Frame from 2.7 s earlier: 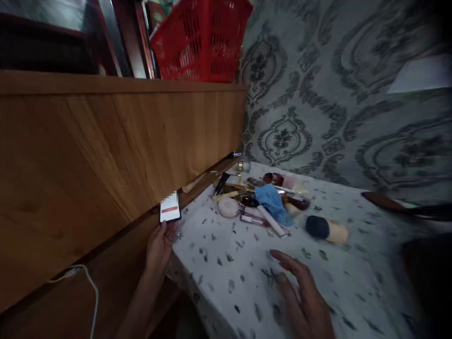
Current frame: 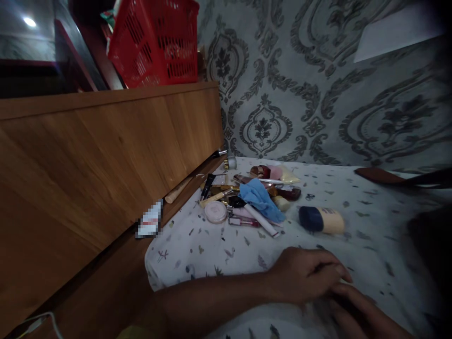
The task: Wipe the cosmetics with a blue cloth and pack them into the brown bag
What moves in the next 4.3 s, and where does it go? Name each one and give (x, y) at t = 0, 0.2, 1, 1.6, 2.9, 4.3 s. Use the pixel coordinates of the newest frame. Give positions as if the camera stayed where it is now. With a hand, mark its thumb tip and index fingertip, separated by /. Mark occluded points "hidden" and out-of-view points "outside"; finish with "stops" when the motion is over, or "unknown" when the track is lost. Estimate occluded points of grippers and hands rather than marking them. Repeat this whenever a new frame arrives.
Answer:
blue cloth: (260, 199) (260, 199) (298, 223) (251, 195) (288, 218) (285, 218)
slim white cosmetic tube: (261, 219) (261, 219) (296, 254) (300, 245) stops
left hand: (336, 270)/(356, 281) (335, 270)/(351, 283) (302, 245)/(316, 247) (253, 211)/(250, 195) (292, 243)/(299, 238) (299, 243)/(309, 237)

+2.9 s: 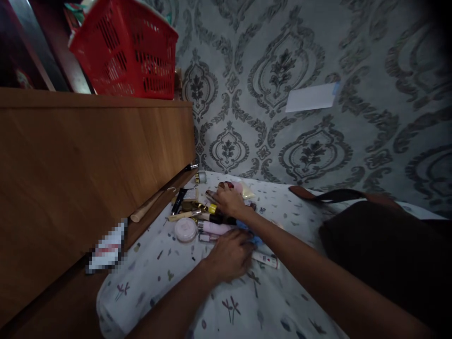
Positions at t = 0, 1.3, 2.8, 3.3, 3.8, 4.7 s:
red jar with metallic lid: (228, 186) (228, 186) (228, 186) (228, 186) (225, 187) (311, 268)
gold-lidded jar: (200, 178) (198, 174) (202, 188) stops
round pink puff case: (238, 188) (238, 188) hidden (268, 206) stops

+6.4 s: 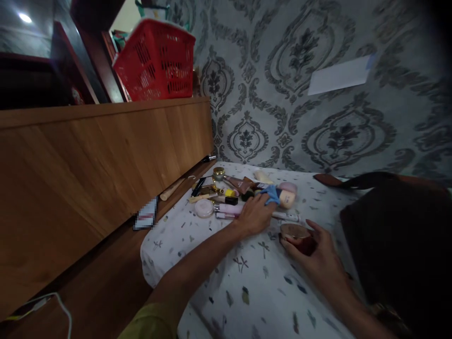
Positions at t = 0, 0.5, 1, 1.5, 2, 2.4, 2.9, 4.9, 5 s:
blue cloth: (270, 194) (293, 225) (286, 229) (297, 232) (286, 239) (281, 233) (272, 243) (267, 238) (269, 238)
red jar with metallic lid: (298, 239) (297, 241) (296, 243) (305, 245) (302, 249) (298, 245) (292, 246) (278, 236) (282, 238)
beige bottle with navy cap: (285, 198) (280, 209) stops
left hand: (272, 212)/(277, 209) (303, 252)/(304, 235) (297, 245)/(298, 229) (299, 246)/(307, 246) (301, 249)/(306, 237) (295, 243)/(292, 228) (287, 225)/(281, 233) (279, 221)/(278, 217) (282, 224)/(282, 219)

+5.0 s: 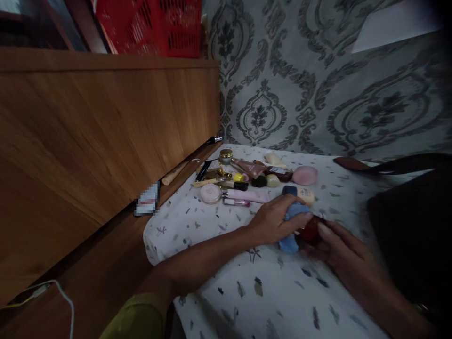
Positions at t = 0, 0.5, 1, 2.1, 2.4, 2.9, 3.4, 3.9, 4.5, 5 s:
blue cloth: (291, 229) (292, 228) (321, 227) (311, 218) (313, 220) (315, 223) (300, 220) (293, 228) (296, 228) (306, 230)
red jar with metallic lid: (310, 230) (315, 232) (329, 232) (338, 226) (339, 227) (342, 234) (329, 232) (311, 235) (316, 236) (322, 239)
left hand: (311, 214)/(309, 208) (309, 210)/(306, 209) (329, 231)/(341, 226) (330, 232)/(327, 211) (331, 231)/(330, 214) (331, 229)/(333, 222) (314, 216)/(317, 215) (315, 222)/(311, 218) (317, 223)/(313, 218) (321, 239)/(331, 230)
right hand: (310, 226)/(305, 221) (314, 230)/(306, 217) (340, 220)/(321, 228) (350, 221)/(324, 216) (360, 221)/(333, 213) (359, 219)/(340, 220) (345, 229)/(320, 217) (321, 224)/(313, 224) (321, 249)/(320, 225) (324, 247)/(322, 226)

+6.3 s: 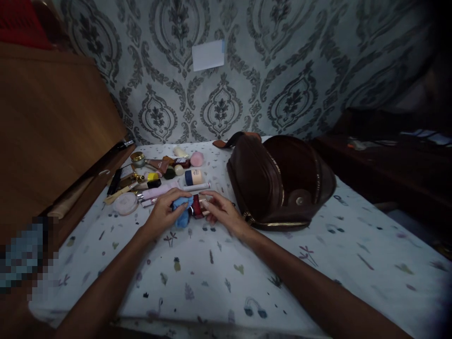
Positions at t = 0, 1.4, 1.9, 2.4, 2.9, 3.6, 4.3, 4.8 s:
blue cloth: (182, 211) (185, 211) (186, 211) (186, 212) (182, 212) (186, 212) (192, 209) (188, 211)
left hand: (188, 203)/(193, 198) (191, 204)/(194, 200) (192, 205)/(197, 202) (192, 207)/(197, 204) (187, 201)/(191, 198) (191, 205)/(196, 202) (195, 209)/(201, 206) (191, 199)/(190, 196)
right hand: (202, 203)/(199, 194) (199, 208)/(202, 201) (199, 212)/(202, 196) (201, 204)/(203, 206) (201, 207)/(202, 197) (202, 204)/(207, 203) (208, 192)/(210, 199) (210, 195)/(208, 194)

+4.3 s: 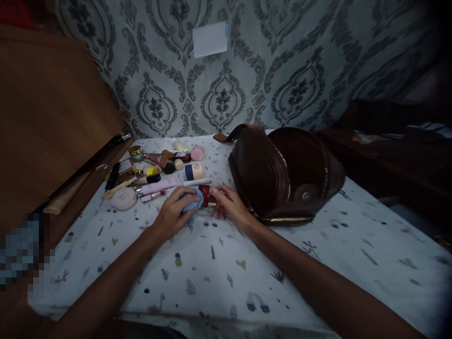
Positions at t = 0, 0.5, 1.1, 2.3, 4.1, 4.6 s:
blue cloth: (193, 204) (188, 206) (184, 209) (180, 212) (192, 205) (189, 211)
red jar with metallic lid: (206, 196) (205, 194) (201, 196) (197, 206) hidden (207, 206)
left hand: (196, 205)/(202, 201) (192, 194)/(191, 191) (189, 191)/(185, 189) (189, 195)/(187, 194) (202, 212)/(200, 201) (201, 215)/(201, 204)
right hand: (209, 187)/(212, 194) (212, 190)/(209, 189) (206, 203)/(206, 186) (196, 220)/(197, 198) unknown

